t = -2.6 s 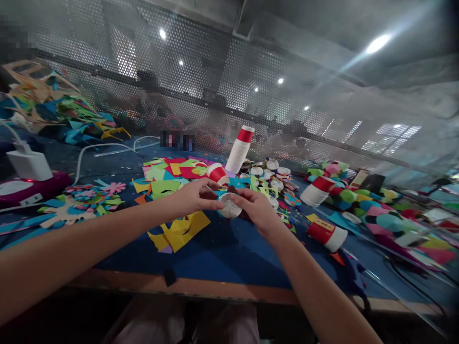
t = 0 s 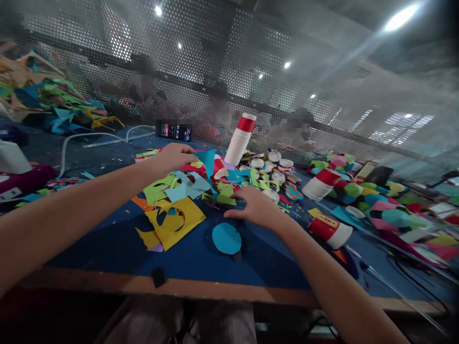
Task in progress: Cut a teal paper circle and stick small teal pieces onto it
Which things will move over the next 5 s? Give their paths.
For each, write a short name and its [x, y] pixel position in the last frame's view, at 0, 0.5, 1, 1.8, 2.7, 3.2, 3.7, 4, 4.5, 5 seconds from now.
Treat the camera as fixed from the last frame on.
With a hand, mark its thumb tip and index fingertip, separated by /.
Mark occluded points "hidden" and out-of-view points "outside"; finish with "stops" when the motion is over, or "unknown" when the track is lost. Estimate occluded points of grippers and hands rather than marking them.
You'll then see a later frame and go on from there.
teal paper sheet with round hole: [207, 161] [204, 163] [204, 152] [203, 128] [235, 162] [233, 163] [231, 163] [229, 163] [241, 166] [236, 184]
small dark red scissors: hidden [237, 204] [256, 178] [229, 191] [228, 194] stops
right hand: [223, 213]/[231, 206] [236, 210]/[237, 205] [239, 182]/[245, 193] [226, 195]/[227, 204] [227, 193]/[230, 209] [227, 193]/[230, 209] [226, 193]/[231, 209] [226, 194]/[233, 212] [226, 194]/[230, 211] [225, 194]/[234, 212]

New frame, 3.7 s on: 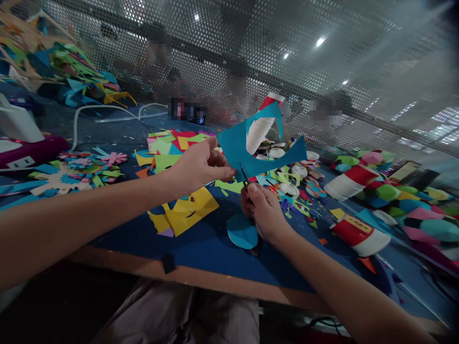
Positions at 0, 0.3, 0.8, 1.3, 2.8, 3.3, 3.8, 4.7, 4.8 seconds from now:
teal paper sheet with round hole: [254, 148] [252, 147] [268, 151] [259, 173] [279, 173] [282, 178] [305, 172] [296, 226] [296, 226]
teal paper strip: hidden hidden hidden hidden hidden hidden [244, 189] [227, 167] [231, 174]

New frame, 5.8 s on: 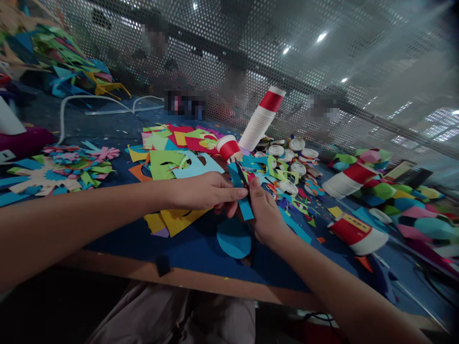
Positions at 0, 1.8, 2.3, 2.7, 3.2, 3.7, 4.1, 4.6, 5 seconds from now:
small dark red scissors: [245, 183] [258, 193] [258, 193] [258, 193] [247, 189] [260, 176] [252, 181] stops
teal paper strip: [241, 191] [206, 167] [206, 170] [204, 163] [228, 153] [243, 156] [230, 170] [242, 166] [246, 175]
left hand: [260, 200]/[228, 219] [215, 171]/[208, 173] [214, 174]/[209, 177] [211, 167]/[206, 167] [220, 157]/[216, 155] [236, 160]/[228, 161] [230, 165]/[224, 169] [233, 169]/[226, 172] [236, 176]/[228, 177]

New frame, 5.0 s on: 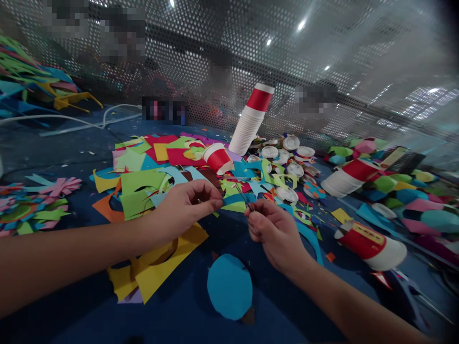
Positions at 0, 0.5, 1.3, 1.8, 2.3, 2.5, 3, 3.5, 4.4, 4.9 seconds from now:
small dark red scissors: [249, 204] [249, 206] [248, 206] [248, 206] [239, 208] [239, 208] [239, 210] [243, 208] [239, 211] [238, 212]
teal paper strip: [237, 199] [238, 197] [238, 198] [235, 196] [229, 190] [232, 196] [233, 200] [225, 192] [224, 188] [229, 193]
left hand: [225, 202]/[217, 202] [226, 201]/[219, 201] [228, 206]/[219, 205] [225, 202]/[216, 200] [224, 196]/[216, 196] [226, 201]/[217, 201] [228, 206]/[219, 204] [225, 195]/[211, 194] [221, 197]/[214, 182] [224, 198]/[218, 186]
right hand: [245, 210]/[246, 215] [246, 208]/[248, 219] [245, 206]/[254, 224] [245, 209]/[252, 227] [235, 213]/[244, 228] [234, 213]/[244, 228] [235, 212]/[247, 230] [240, 211]/[248, 229] [237, 214]/[250, 233] [234, 212]/[245, 231]

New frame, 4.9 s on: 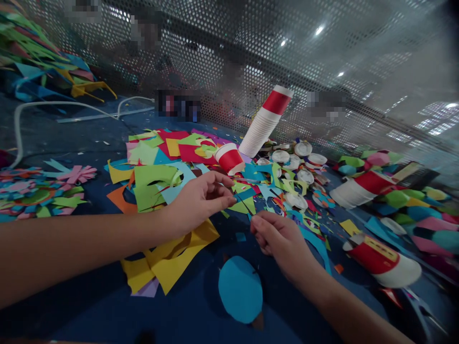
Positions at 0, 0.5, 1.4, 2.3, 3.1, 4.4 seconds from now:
small dark red scissors: [252, 215] [252, 217] [256, 210] [261, 218] [259, 217] [257, 223]
teal paper strip: [244, 195] [248, 204] [242, 206] [248, 194] [244, 197] [245, 202]
left hand: [239, 199]/[232, 187] [240, 209]/[237, 194] [240, 208]/[238, 194] [245, 193]/[245, 191] [243, 193]/[241, 189] [243, 197]/[243, 194]
right hand: [248, 215]/[256, 235] [248, 216]/[253, 234] [254, 213]/[260, 233] [261, 223]/[260, 240] [259, 222]/[261, 244] [256, 225]/[259, 245]

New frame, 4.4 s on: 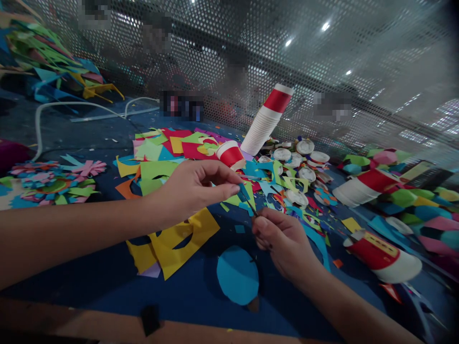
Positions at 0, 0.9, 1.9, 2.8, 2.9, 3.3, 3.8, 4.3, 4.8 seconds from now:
small dark red scissors: [255, 214] [254, 215] [253, 215] [257, 214] [265, 212] [290, 201] [306, 198] [318, 196] [297, 193]
teal paper strip: [243, 193] [243, 191] [242, 191] [241, 184] [237, 177] [227, 233] stops
small teal paper square: [240, 229] [240, 229] [240, 229] [240, 229] [240, 229] [240, 229] [241, 230] [241, 230] [244, 183]
left hand: [240, 188]/[240, 186] [239, 187]/[239, 184] [238, 187]/[238, 185] [239, 179]/[235, 177] [235, 176]/[232, 172] [226, 225]/[230, 228] [236, 232]/[238, 228] [235, 233]/[241, 228] [244, 185]/[242, 180]
right hand: [253, 215]/[257, 235] [253, 221]/[254, 236] [252, 217]/[256, 239] [256, 218]/[256, 235] [263, 212]/[259, 229] [287, 194]/[278, 210] [304, 192]/[292, 207] [315, 190]/[301, 206] [297, 192]/[285, 208]

